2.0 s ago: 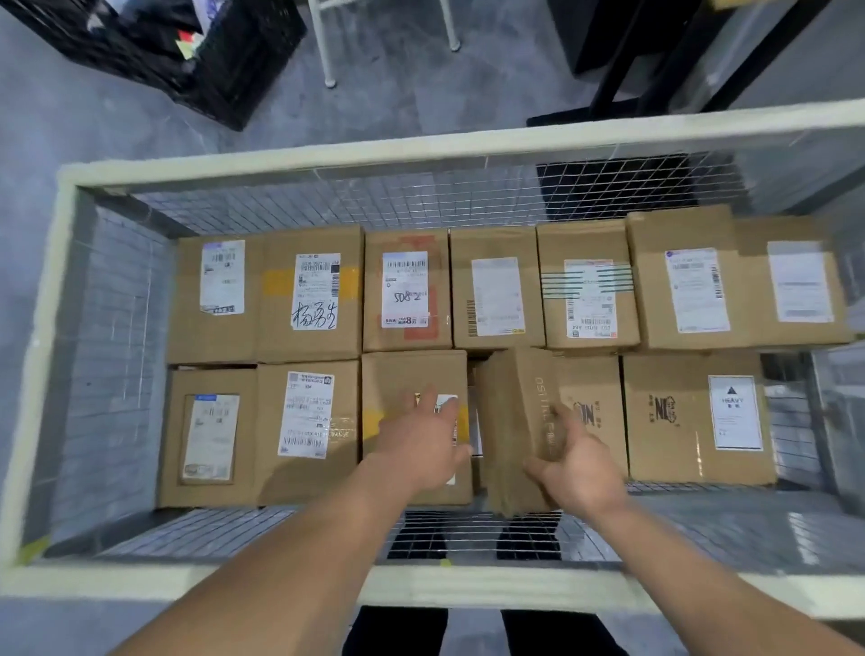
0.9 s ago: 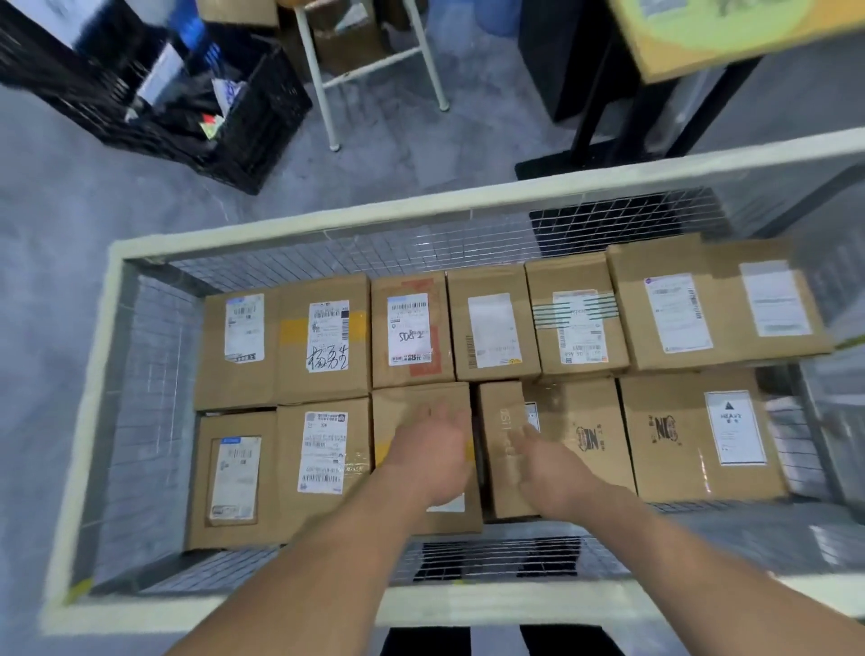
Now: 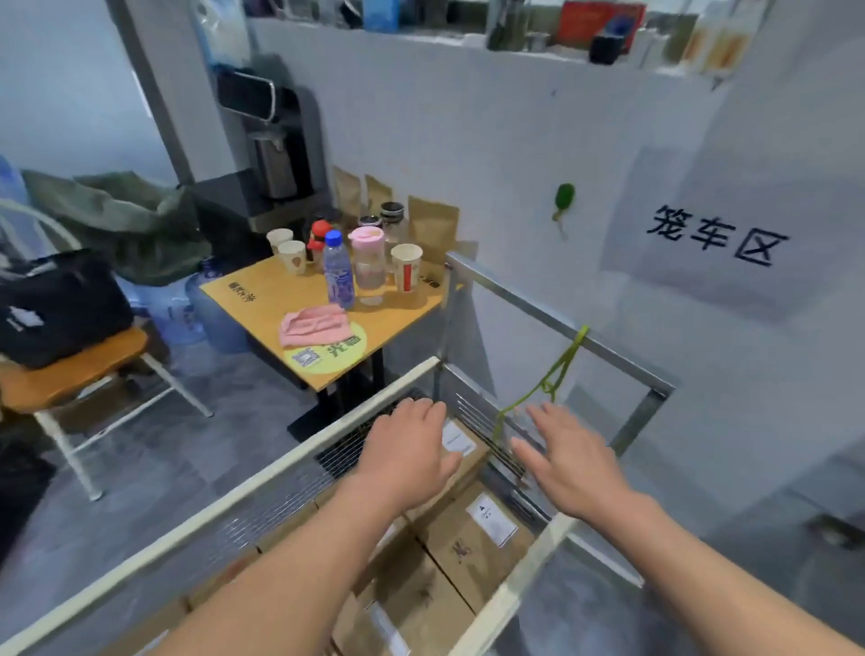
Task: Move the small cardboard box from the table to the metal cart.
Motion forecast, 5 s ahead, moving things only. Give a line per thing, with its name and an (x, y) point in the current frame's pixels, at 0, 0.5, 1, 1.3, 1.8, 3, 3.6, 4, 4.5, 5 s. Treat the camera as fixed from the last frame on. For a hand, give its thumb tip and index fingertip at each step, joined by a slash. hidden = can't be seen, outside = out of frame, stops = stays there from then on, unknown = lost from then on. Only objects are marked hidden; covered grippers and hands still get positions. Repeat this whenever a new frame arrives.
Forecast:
left hand: (461, 445)/(442, 409) (822, 478)/(782, 407) outside outside outside outside outside outside outside outside
right hand: (515, 434)/(530, 415) outside outside outside outside unknown

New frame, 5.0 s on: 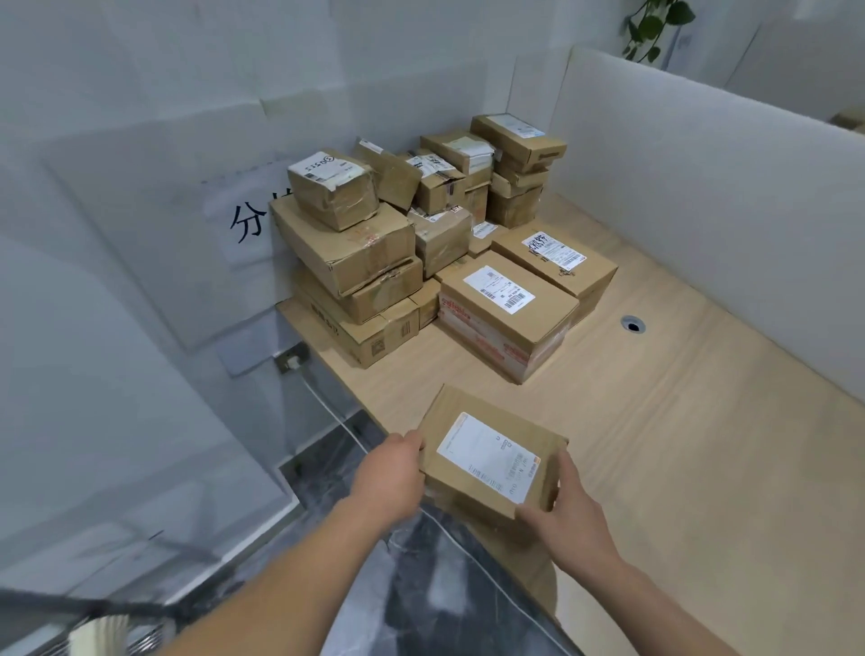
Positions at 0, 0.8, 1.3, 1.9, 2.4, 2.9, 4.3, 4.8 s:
cardboard box with large pale label: (489, 460) (474, 479) (435, 483) (282, 490) (176, 578) outside outside outside
left hand: (416, 468)/(423, 447) (450, 497)/(419, 469) (409, 520)/(384, 470) (213, 532)/(176, 489) outside outside outside outside
right hand: (522, 506)/(539, 448) (507, 456)/(512, 467) (460, 471)/(460, 459) (319, 489)/(310, 433) (201, 573)/(199, 506) outside/(68, 570) outside outside

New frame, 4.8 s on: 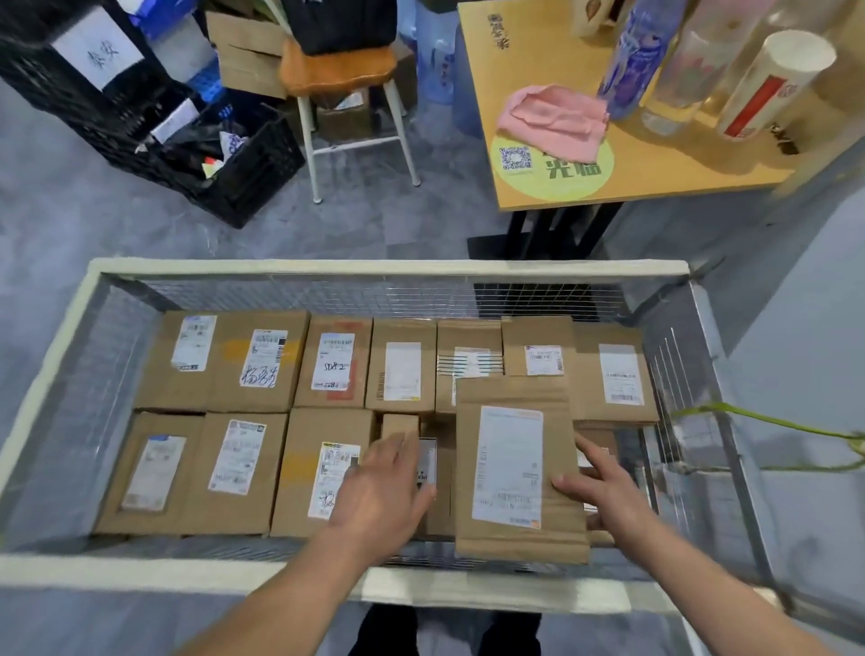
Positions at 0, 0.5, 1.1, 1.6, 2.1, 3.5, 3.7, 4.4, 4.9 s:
cardboard box with large pale label: (519, 468) (482, 475) (461, 486) (444, 477) (444, 474) hidden hidden hidden hidden
left hand: (433, 477)/(415, 430) (399, 498)/(416, 462) (374, 501)/(406, 462) (362, 502)/(387, 464) (375, 493)/(394, 463) unknown
right hand: (554, 484)/(558, 429) (506, 483)/(511, 442) (484, 493)/(495, 454) (463, 477)/(469, 456) (457, 488)/(460, 491) unknown

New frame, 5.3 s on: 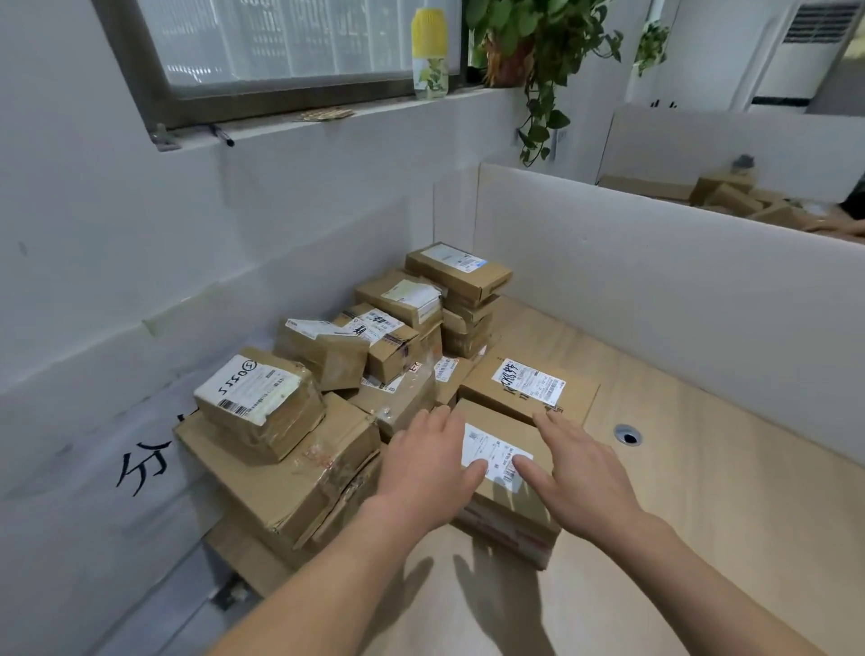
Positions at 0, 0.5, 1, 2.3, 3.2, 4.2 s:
cardboard box with red tape and barcode label: (503, 476) (503, 476) (501, 479) (480, 654) outside hidden
left hand: (483, 451)/(462, 407) (490, 443)/(469, 412) (493, 484)/(467, 456) outside/(421, 598) outside unknown
right hand: (517, 449)/(532, 410) (521, 444)/(535, 435) (518, 477)/(538, 445) outside/(524, 632) outside unknown

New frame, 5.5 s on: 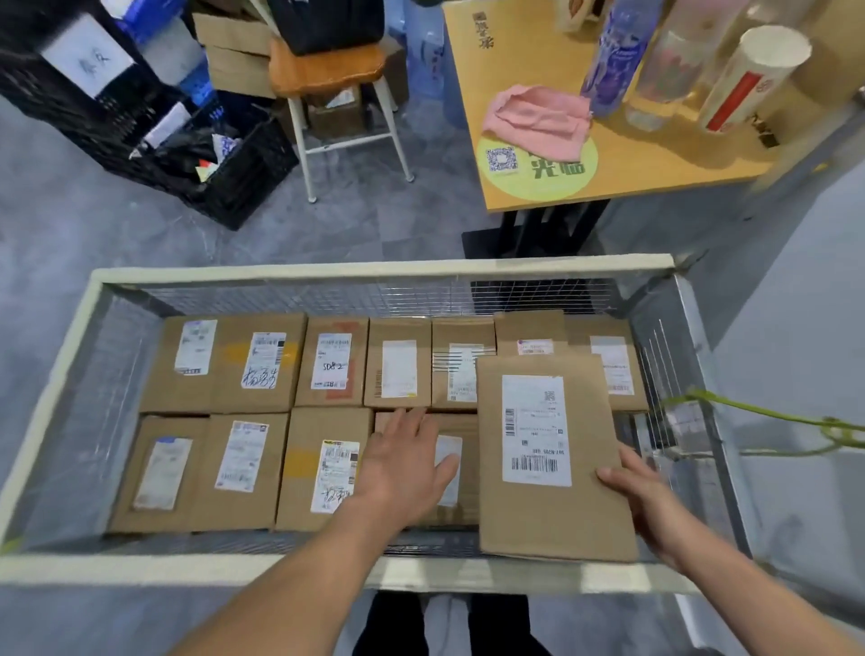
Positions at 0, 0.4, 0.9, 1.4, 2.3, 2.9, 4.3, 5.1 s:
cardboard box with red tape and barcode label: (551, 456) (553, 451) (542, 482) (531, 477) (527, 479) (529, 478) (559, 483) (559, 483)
left hand: (453, 448)/(435, 409) (462, 466)/(454, 438) (456, 490)/(472, 456) (454, 495)/(461, 462) (473, 478)/(474, 446) (479, 482)/(475, 442) (484, 430)/(483, 416) unknown
right hand: (593, 477)/(589, 434) (583, 465)/(579, 438) (570, 484)/(567, 452) (553, 483)/(556, 449) (535, 473)/(542, 449) (548, 486)/(550, 441) (554, 441)/(569, 432) unknown

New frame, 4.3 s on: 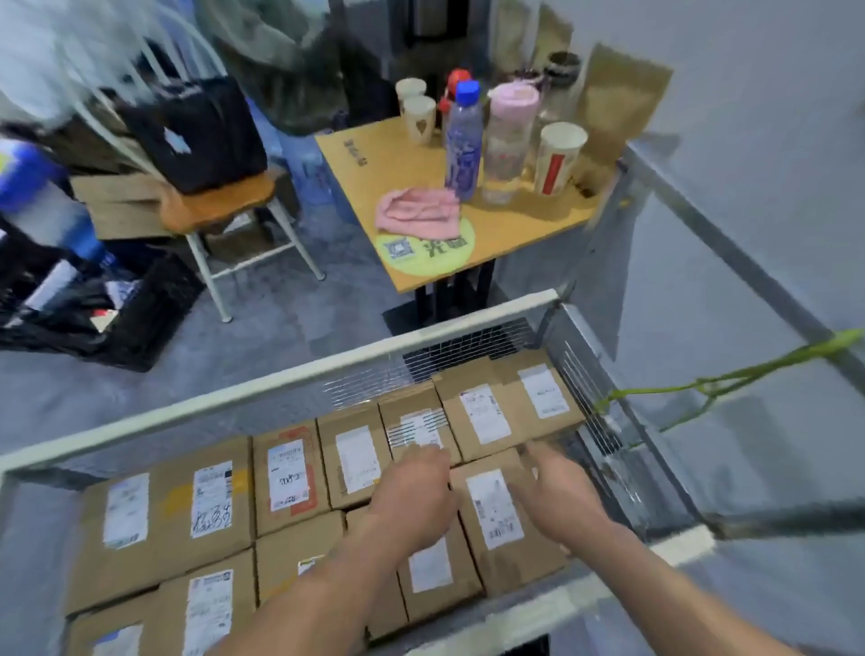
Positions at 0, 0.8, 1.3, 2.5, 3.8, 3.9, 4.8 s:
left hand: (452, 483)/(447, 471) outside unknown
right hand: (511, 471)/(522, 459) outside unknown

